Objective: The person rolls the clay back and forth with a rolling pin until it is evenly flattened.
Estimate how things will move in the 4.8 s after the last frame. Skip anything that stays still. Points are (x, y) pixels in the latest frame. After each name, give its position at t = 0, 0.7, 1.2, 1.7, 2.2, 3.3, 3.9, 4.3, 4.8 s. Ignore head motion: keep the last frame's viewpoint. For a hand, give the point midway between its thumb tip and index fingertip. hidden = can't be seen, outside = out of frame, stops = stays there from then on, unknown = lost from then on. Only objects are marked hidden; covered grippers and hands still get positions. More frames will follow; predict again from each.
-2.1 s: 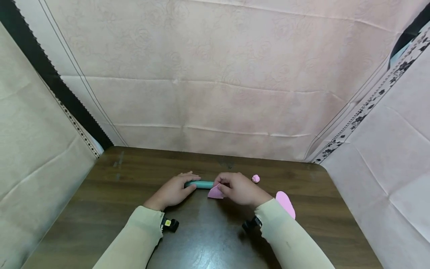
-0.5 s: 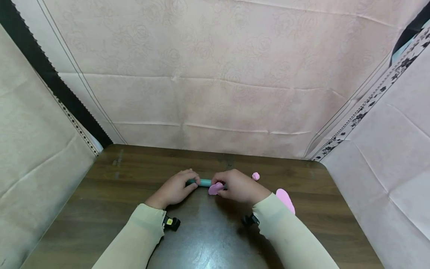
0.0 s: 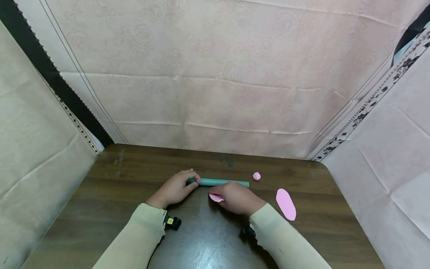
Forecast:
flat pink clay oval: (216, 197) (219, 188) (223, 178) (259, 174) (266, 179) (264, 196) stops
pink clay piece: (257, 176) (257, 176) (257, 176) (257, 176) (257, 176) (257, 176) (257, 176) (256, 176) (231, 182)
right hand: (216, 200) (212, 192) (216, 180) (253, 175) (261, 181) (258, 209) (258, 186) (252, 173) (227, 183)

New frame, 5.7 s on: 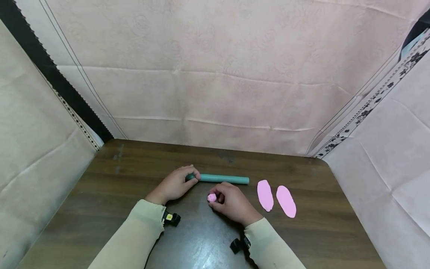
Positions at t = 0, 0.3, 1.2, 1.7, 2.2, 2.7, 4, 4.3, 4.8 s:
teal rolling pin: (218, 179) (218, 178) (218, 179) (215, 181) (213, 191) (209, 195) (211, 186) stops
left hand: (197, 179) (199, 178) (204, 178) (200, 181) (198, 189) (198, 192) (204, 167) (204, 161) (203, 163)
right hand: (208, 200) (207, 198) (211, 194) (226, 180) (228, 194) (217, 193) (217, 170) stops

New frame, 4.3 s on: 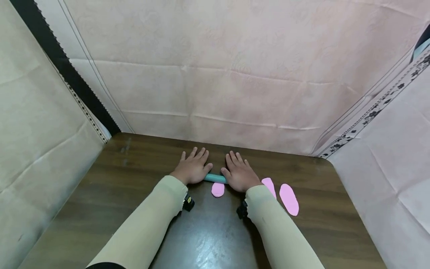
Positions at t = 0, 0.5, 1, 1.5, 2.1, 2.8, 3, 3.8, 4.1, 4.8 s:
teal rolling pin: (216, 179) (215, 180) (215, 183) (213, 188) (214, 195) (213, 191) (214, 190) (216, 180) (216, 178) (215, 182)
left hand: (209, 157) (208, 159) (209, 165) (208, 174) (206, 185) (210, 185) (211, 183) (212, 162) (210, 158) (210, 165)
right hand: (223, 161) (222, 164) (221, 169) (221, 176) (219, 190) (219, 184) (220, 182) unknown

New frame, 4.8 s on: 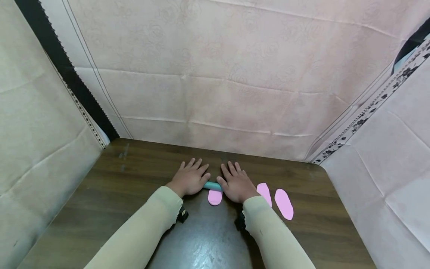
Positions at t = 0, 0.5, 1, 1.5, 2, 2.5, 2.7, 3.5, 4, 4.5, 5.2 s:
teal rolling pin: (213, 186) (212, 191) (212, 197) (211, 205) (212, 214) (212, 213) (211, 210) (210, 201) (213, 195) (213, 191) (213, 190)
left hand: (208, 169) (207, 178) (207, 191) (205, 206) (204, 225) (205, 221) (207, 214) (208, 193) (208, 178) (209, 170) (209, 168)

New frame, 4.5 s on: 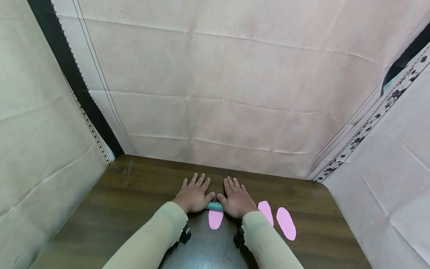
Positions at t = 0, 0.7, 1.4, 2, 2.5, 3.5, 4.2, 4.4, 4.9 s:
teal rolling pin: (214, 206) (214, 205) (213, 214) (211, 222) (212, 230) (212, 217) (214, 205) (214, 203) (216, 200)
left hand: (211, 185) (211, 183) (212, 198) (211, 222) (211, 236) (213, 204) (213, 181) (212, 178) (213, 175)

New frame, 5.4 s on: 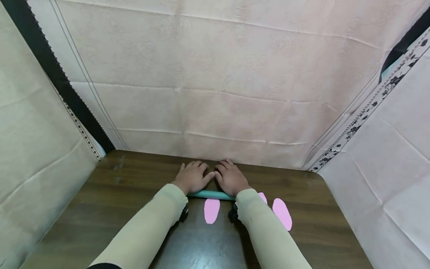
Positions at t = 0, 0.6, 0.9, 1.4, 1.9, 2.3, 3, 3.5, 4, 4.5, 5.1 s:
left hand: (210, 171) (206, 193) (206, 191) (200, 189) (196, 189) (191, 189) unknown
right hand: (213, 169) (212, 169) (211, 177) (214, 198) (209, 229) (211, 226) (209, 222) (208, 220) (206, 220) (205, 215) (205, 219)

